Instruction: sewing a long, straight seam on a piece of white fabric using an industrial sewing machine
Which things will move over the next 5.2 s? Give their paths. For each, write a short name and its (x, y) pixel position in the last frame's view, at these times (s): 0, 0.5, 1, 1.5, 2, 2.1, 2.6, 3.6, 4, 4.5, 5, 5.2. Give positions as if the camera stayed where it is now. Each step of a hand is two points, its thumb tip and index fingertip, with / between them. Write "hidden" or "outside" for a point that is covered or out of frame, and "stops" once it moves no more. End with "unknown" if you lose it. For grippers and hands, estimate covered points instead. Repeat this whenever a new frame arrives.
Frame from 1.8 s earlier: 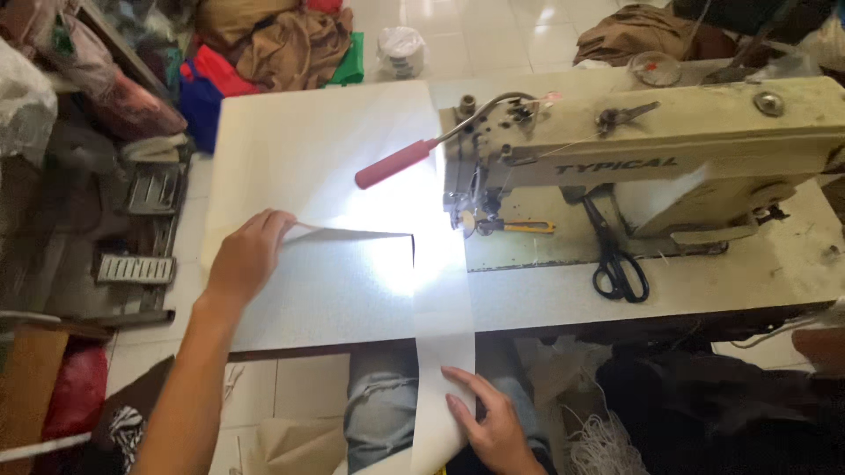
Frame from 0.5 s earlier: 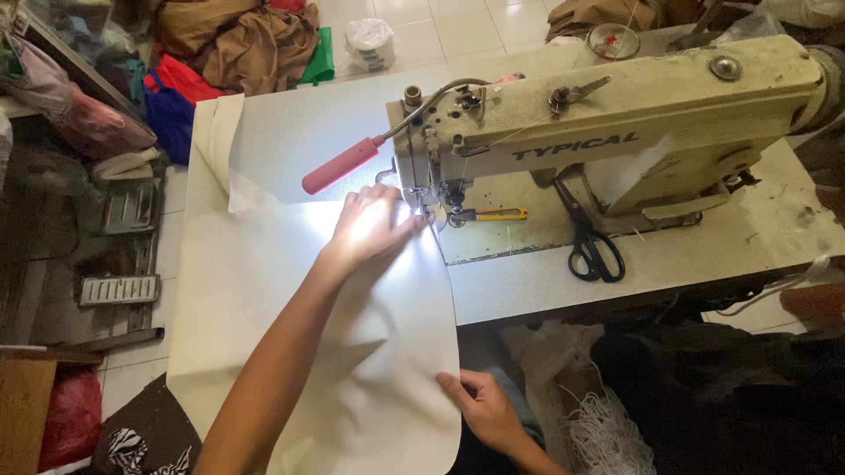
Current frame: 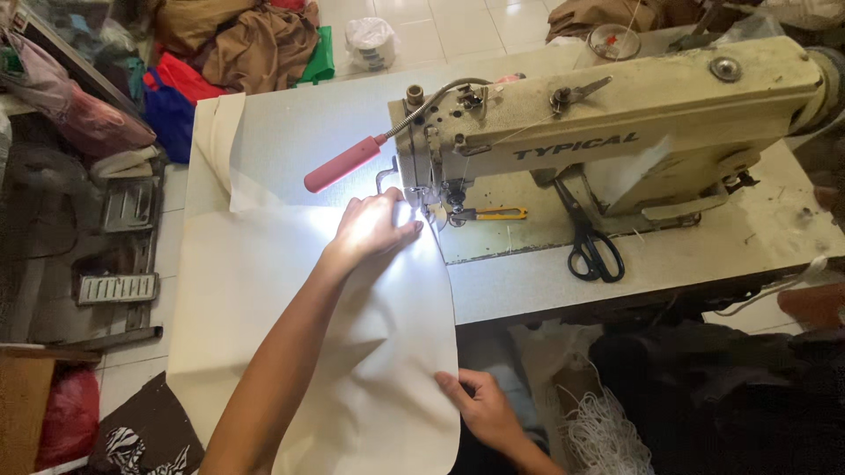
white fabric panel with strip: (330, 336) (325, 342) (324, 343) (322, 344) (314, 348) (310, 347) (305, 338) (315, 337) (312, 334) (312, 326) (308, 311) (306, 296)
left hand: (419, 223)/(398, 204) (424, 226)/(393, 227) (420, 231)/(392, 216) (420, 218)/(397, 206) (409, 234)/(383, 197) (404, 239)/(391, 221) (411, 299)/(407, 310) (422, 290)/(426, 285) (427, 294)/(433, 266) (425, 281)/(427, 249) (419, 243)/(416, 212) (416, 230)/(410, 201)
right hand: (441, 378)/(441, 401) (435, 385)/(432, 403) (431, 393)/(429, 407) (437, 395)/(437, 350) (437, 404)/(458, 350) (431, 413)/(436, 386) (451, 300)/(447, 294) (443, 308)/(435, 302) (446, 318)/(434, 314) (443, 304)/(435, 300) (435, 260)/(429, 257) (431, 242)/(425, 242)

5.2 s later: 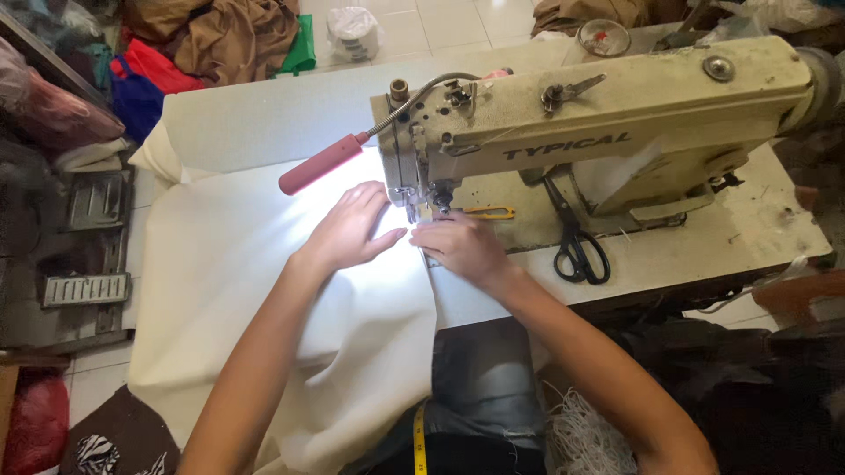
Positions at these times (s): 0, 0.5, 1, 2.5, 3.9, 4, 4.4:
white fabric panel with strip: (284, 303) (278, 303) (282, 288) (285, 288) (290, 297) (292, 296) (288, 272)
left hand: (400, 232)/(395, 202) (397, 250)/(393, 229) (364, 409)/(377, 380) (419, 366)/(400, 381) (368, 314)/(386, 273) (369, 309)/(386, 268) (365, 277)/(379, 240)
right hand: (416, 245)/(410, 244) (426, 284)/(415, 273) (428, 357)/(439, 341) (447, 397)/(443, 402) (434, 332)/(422, 330) (433, 329)/(421, 326) (427, 296)/(415, 293)

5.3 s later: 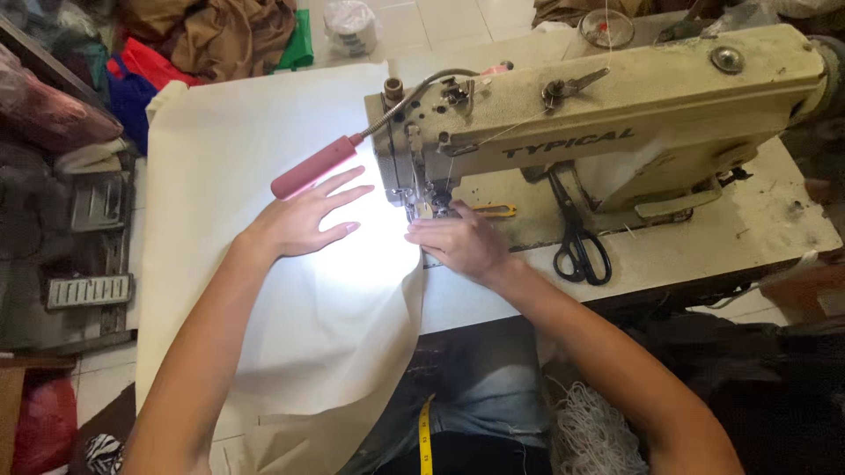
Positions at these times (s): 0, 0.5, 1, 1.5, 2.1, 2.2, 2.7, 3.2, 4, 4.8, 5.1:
white fabric panel with strip: (275, 244) (272, 245) (271, 255) (277, 251) (274, 260) (276, 254) (282, 253) (281, 248) (279, 222) (273, 203) (270, 200)
left hand: (356, 226)/(370, 191) (392, 334)/(386, 262) (387, 344)/(353, 325) (408, 380)/(420, 359) (427, 386)/(406, 404) (428, 384)/(407, 403) (353, 317)/(352, 284) (346, 313)/(364, 266) (360, 293)/(374, 253) (353, 239)/(366, 204) (351, 240)/(363, 205)
right hand: (420, 245)/(408, 241) (432, 332)/(425, 318) (409, 378)/(407, 367) (434, 417)/(436, 422) (419, 434)/(435, 433) (431, 403)/(439, 387) (436, 335)/(419, 333) (436, 330)/(419, 330) (429, 301)/(417, 298) (423, 246)/(411, 242) (418, 264)/(405, 253)

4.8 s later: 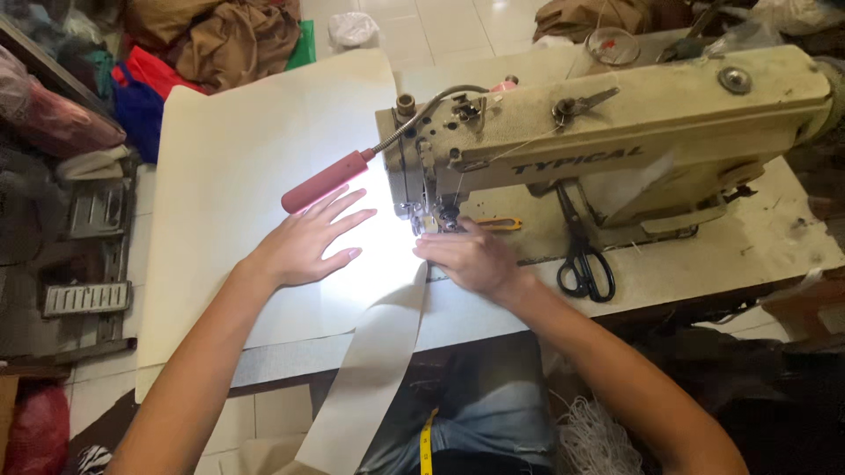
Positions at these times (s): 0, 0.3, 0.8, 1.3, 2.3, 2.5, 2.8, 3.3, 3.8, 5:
white fabric panel with strip: (280, 211) (277, 209) (275, 204) (286, 202) (280, 207) (279, 202) (279, 197) (274, 193) stops
left hand: (359, 249)/(372, 213) (358, 250)/(370, 214) (388, 284)/(402, 264) (414, 319)/(417, 305) (415, 325)/(418, 310) (411, 311)/(415, 297) (404, 288)/(404, 279) (400, 255)/(401, 250) (398, 241)/(397, 244) (397, 248)/(397, 252)
right hand: (429, 256)/(417, 252) (425, 275)/(411, 263) (405, 342)/(405, 332) (440, 341)/(435, 339) (434, 325)/(434, 322) (432, 309)/(431, 307) (427, 283)/(418, 279) (423, 263)/(417, 258) (424, 263)/(426, 260) (421, 259)/(427, 261)

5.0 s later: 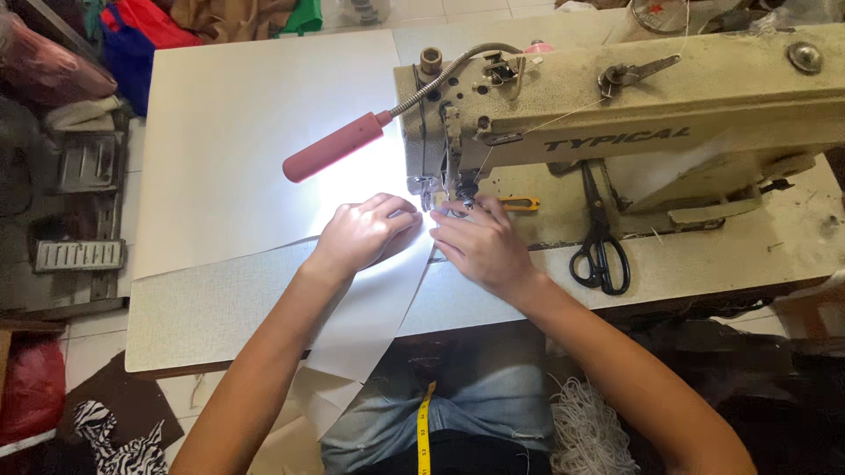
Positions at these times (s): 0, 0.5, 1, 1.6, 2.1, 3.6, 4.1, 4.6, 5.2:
yellow thread snips: (515, 205) (515, 205) (515, 205) (515, 205) (491, 206) (508, 207) stops
left hand: (407, 226)/(407, 230) (406, 223)/(404, 227) (412, 218)/(408, 220) (414, 220)/(415, 220) (406, 215)/(409, 214) (422, 220)/(410, 220) (411, 224)/(412, 222) (420, 222)/(415, 217) (423, 226)/(422, 219)
right hand: (432, 239)/(438, 241) (433, 238)/(437, 237) (580, 187)/(580, 179) outside (504, 208)/(498, 181) outside unknown

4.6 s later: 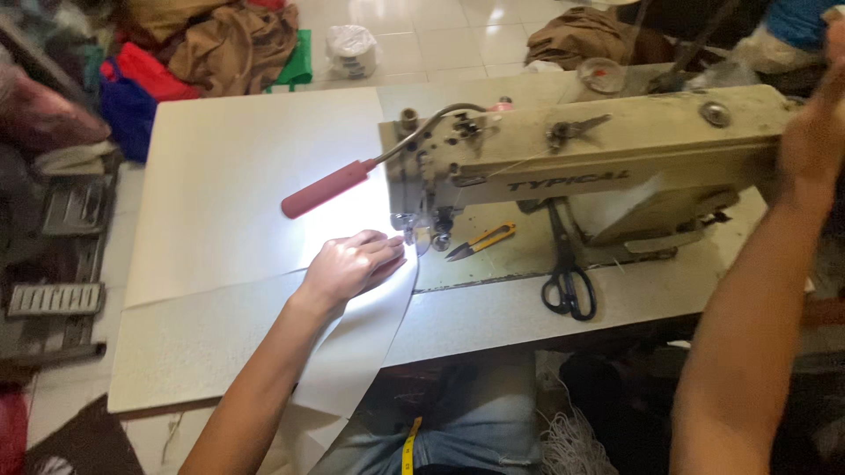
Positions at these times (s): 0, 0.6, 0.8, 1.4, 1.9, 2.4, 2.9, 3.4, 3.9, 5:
white fabric panel with strip: (264, 191) (264, 190) (260, 196) (265, 192) (265, 191) (264, 191) (262, 199) (262, 240) (276, 274) (286, 266)
yellow thread snips: (483, 241) (483, 241) (483, 241) (464, 247) (430, 243) (423, 238) (471, 242) stops
left hand: (403, 256)/(398, 252) (405, 261)/(404, 254) (401, 258)/(399, 252) (393, 253)/(389, 255) (391, 250)/(387, 252) (390, 252)/(385, 253) (384, 263)/(384, 263) (328, 419)/(297, 376) (211, 310)/(192, 288) (162, 288)/(161, 288)
right hand: (844, 67)/(837, 22) outside/(844, 33) (814, 145)/(832, 81) (467, 246)/(467, 241) (428, 240)/(465, 252) (423, 232)/(447, 243) (438, 304)/(449, 301) (354, 411)/(350, 406) (447, 427)/(413, 416) (395, 471)/(432, 388)

